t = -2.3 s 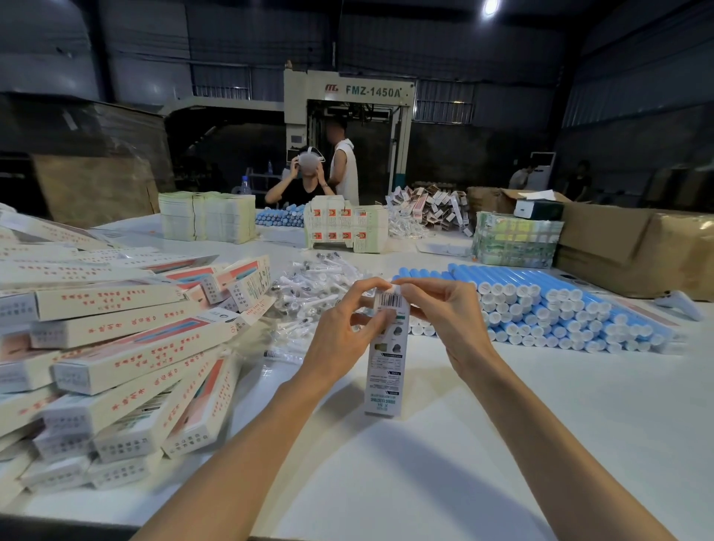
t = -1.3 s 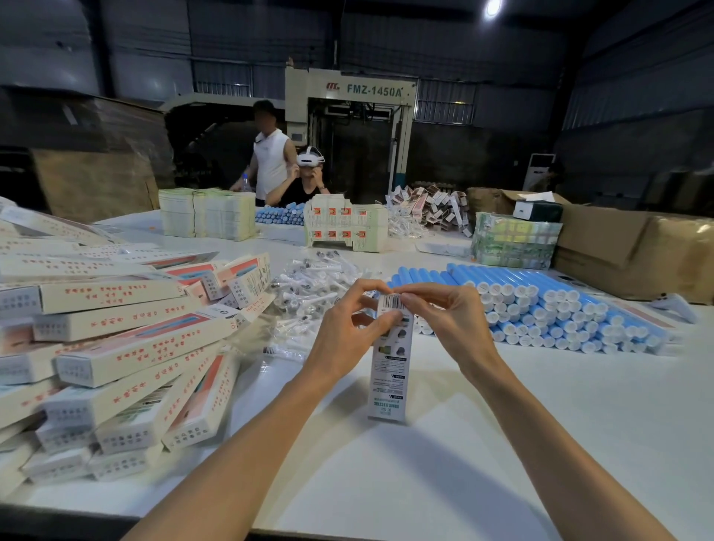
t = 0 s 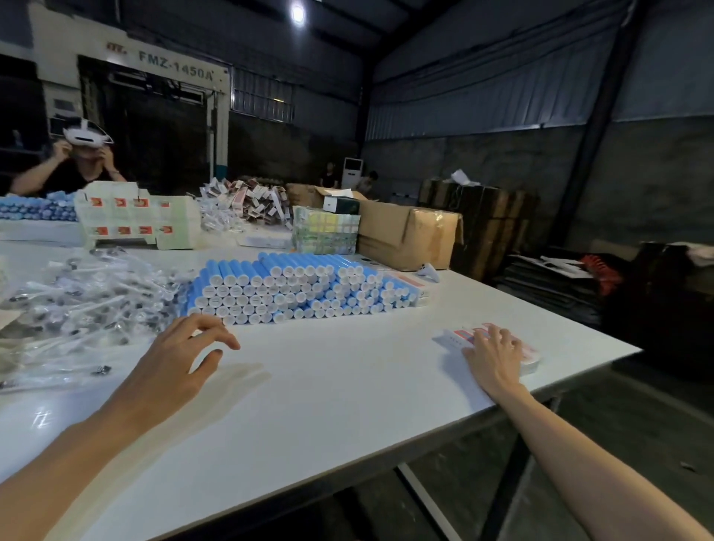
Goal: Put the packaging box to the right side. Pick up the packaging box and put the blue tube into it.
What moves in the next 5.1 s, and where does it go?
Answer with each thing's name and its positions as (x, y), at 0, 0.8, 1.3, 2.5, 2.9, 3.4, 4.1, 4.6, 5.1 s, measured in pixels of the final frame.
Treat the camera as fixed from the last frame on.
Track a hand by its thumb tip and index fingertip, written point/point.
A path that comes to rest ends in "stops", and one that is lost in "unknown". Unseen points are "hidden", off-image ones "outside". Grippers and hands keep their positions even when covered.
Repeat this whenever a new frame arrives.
white printed packaging box: outside outside outside (152, 332) (147, 335) (154, 326) (156, 332) (152, 330) outside
blue tube with white cap: hidden hidden hidden hidden (284, 260) (250, 231) (207, 242) (179, 239) hidden
left hand: (217, 354)/(235, 350) (217, 351)/(232, 349) (140, 343)/(150, 332) (137, 284)/(153, 294) (127, 288)/(153, 297) (161, 302)/(163, 288) (182, 305)/(176, 291) (173, 305)/(173, 291) outside
right hand: (470, 345)/(478, 335) (393, 315)/(401, 316) (212, 342)/(230, 357) (258, 276)/(260, 276) (271, 267)/(272, 263) (267, 245)/(265, 232) (203, 242)/(227, 183) (165, 260)/(152, 248) (72, 369)/(72, 370)

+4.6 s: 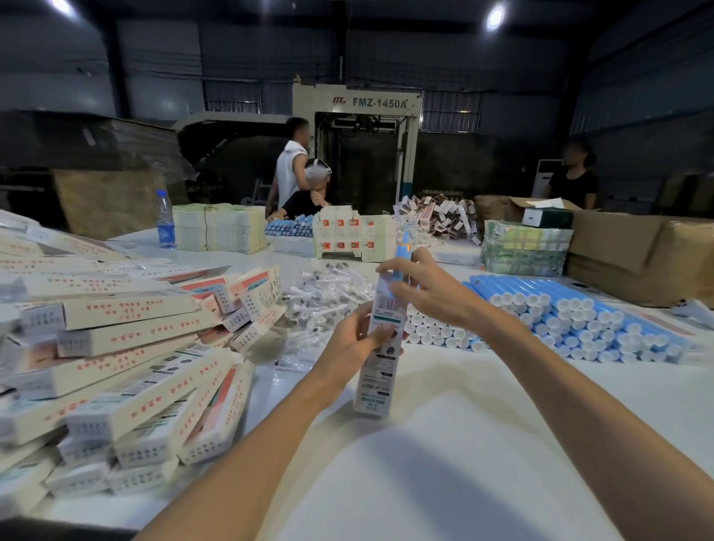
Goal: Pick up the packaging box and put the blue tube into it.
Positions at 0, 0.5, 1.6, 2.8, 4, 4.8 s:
white printed packaging box: (382, 348) (282, 316) (390, 351) (393, 356) (402, 364) (404, 369)
white applicator in clear wrapper: hidden (318, 357) (430, 262) hidden hidden hidden
left hand: (392, 324)/(392, 309) (277, 291)/(275, 278) (397, 328)/(386, 312) (400, 323)/(384, 280) (406, 333)/(400, 299) (419, 333)/(400, 287)
right hand: (389, 281)/(378, 269) (316, 362)/(315, 361) (446, 266)/(437, 262) (408, 316)/(406, 291) (425, 291)/(415, 292) (421, 302)/(413, 300)

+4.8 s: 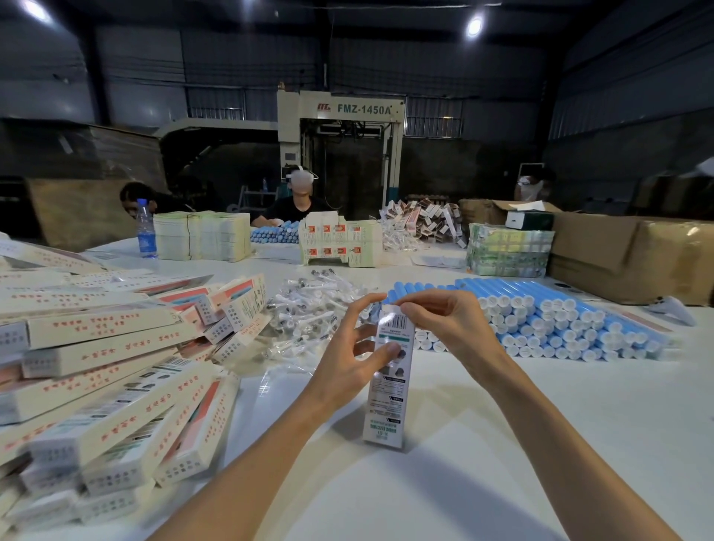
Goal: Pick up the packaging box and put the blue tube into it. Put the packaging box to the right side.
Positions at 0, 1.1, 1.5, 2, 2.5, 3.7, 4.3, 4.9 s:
white printed packaging box: (389, 377) (386, 366) (432, 365) outside outside hidden hidden hidden
white printed packaging box: (200, 427) (200, 427) (200, 427) hidden hidden (191, 405) (312, 348) (332, 332)
left hand: (404, 339)/(384, 293) (384, 331)/(365, 304) (394, 346)/(385, 305) (403, 379)/(427, 367) (398, 384)/(423, 383) (238, 396)/(213, 386) (308, 320)/(303, 344) (325, 310)/(328, 306)
right hand: (406, 307)/(398, 306) (406, 322)/(390, 311) (433, 347)/(419, 350) outside outside (388, 376)/(395, 390) (391, 370)/(396, 383) (394, 280)/(411, 285)

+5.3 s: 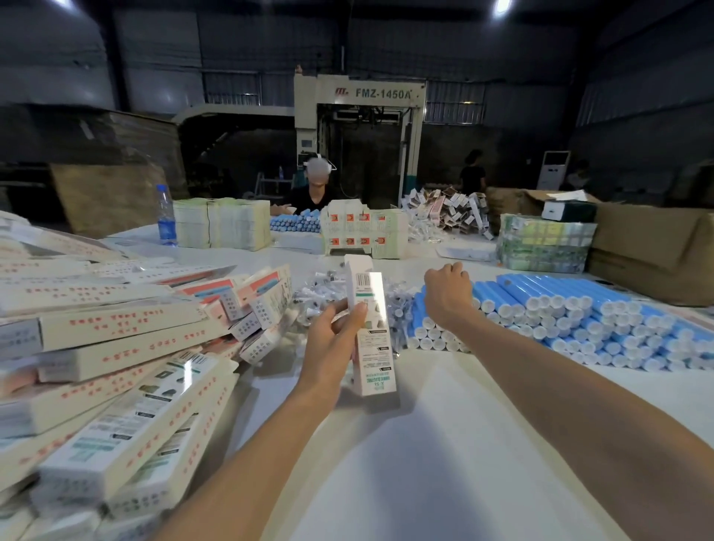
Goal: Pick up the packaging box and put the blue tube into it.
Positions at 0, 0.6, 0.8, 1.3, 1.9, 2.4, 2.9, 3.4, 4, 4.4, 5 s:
white printed packaging box: (371, 329) (391, 342) (405, 354) (410, 365) (322, 332) (314, 328) (380, 344) (416, 364) (418, 371) (425, 368) (429, 379)
blue tube with white cap: (448, 283) (455, 256) (466, 235) (443, 264) hidden hidden hidden hidden hidden hidden hidden
white applicator in clear wrapper: (353, 382) (353, 382) (353, 382) (353, 382) (353, 382) (342, 373) (419, 335) (454, 239) hidden hidden hidden
left hand: (360, 305)/(359, 299) (385, 317)/(383, 304) (402, 326)/(400, 315) (407, 336)/(409, 320) (310, 302)/(313, 297) (298, 301)/(306, 301) (371, 318)/(368, 311) (412, 346)/(403, 325) (412, 346)/(404, 327) (417, 343)/(398, 305) (413, 346)/(408, 304)
right hand: (441, 293)/(438, 284) (459, 262)/(453, 264) (467, 236)/(460, 234) (437, 272)/(456, 218) (397, 337)/(388, 329) (350, 367)/(345, 361) (413, 327)/(412, 330) (440, 239)/(456, 211) (423, 288)/(413, 279) (430, 329)/(442, 292) (430, 331)/(427, 315)

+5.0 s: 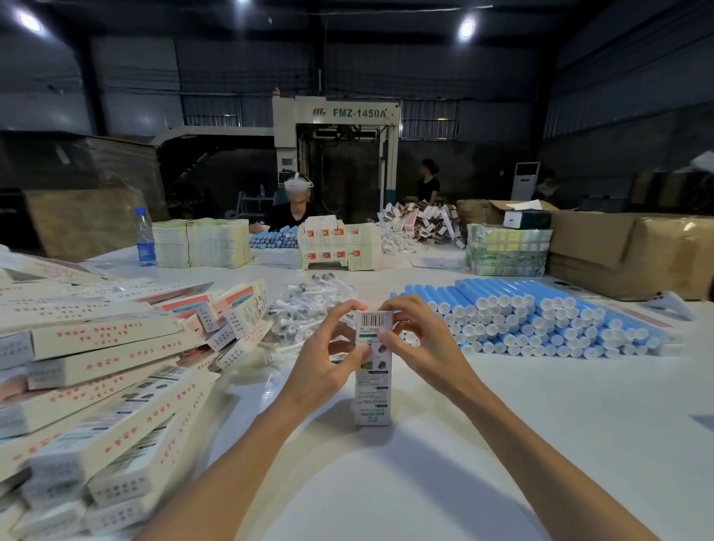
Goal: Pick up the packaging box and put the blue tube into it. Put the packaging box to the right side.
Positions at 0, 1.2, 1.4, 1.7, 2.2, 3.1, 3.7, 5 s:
white printed packaging box: (374, 368) (369, 369) (369, 369) (369, 368) (367, 370) (367, 370) (373, 354) outside
left hand: (368, 345)/(362, 308) (369, 342)/(360, 302) (372, 344)/(353, 300) (373, 345)/(348, 297) (372, 344)/(359, 299) (368, 342)/(364, 308) (364, 335)/(343, 304) (379, 393)/(405, 393)
right hand: (382, 330)/(379, 316) (379, 304)/(379, 306) (376, 303)/(375, 305) (374, 303)/(372, 302) (376, 303)/(372, 308) (384, 321)/(375, 306) (387, 336)/(369, 330) outside

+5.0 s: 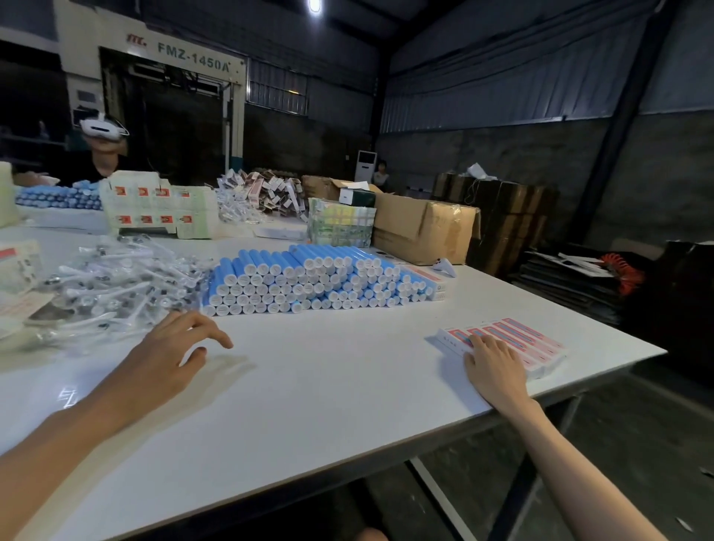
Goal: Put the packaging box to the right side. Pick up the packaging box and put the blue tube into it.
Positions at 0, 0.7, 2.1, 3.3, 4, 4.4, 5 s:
white printed packaging box: (480, 356) (461, 359) hidden hidden hidden hidden hidden
white printed packaging box: outside outside (123, 266) (156, 305) (164, 310) (142, 305) (111, 300)
blue tube with white cap: hidden hidden hidden (212, 225) (198, 217) (160, 239) hidden
left hand: (200, 352)/(227, 346) (178, 331)/(194, 328) (150, 233)/(105, 208) (173, 284)/(155, 271) (186, 288)/(167, 271) (168, 282)/(144, 263) (127, 280)/(106, 274)
right hand: (471, 348)/(473, 336) (238, 301)/(230, 309) (230, 304)/(220, 303) (225, 246)/(229, 211) (176, 239)/(197, 198) (155, 243)/(154, 231) (179, 325)/(179, 322)

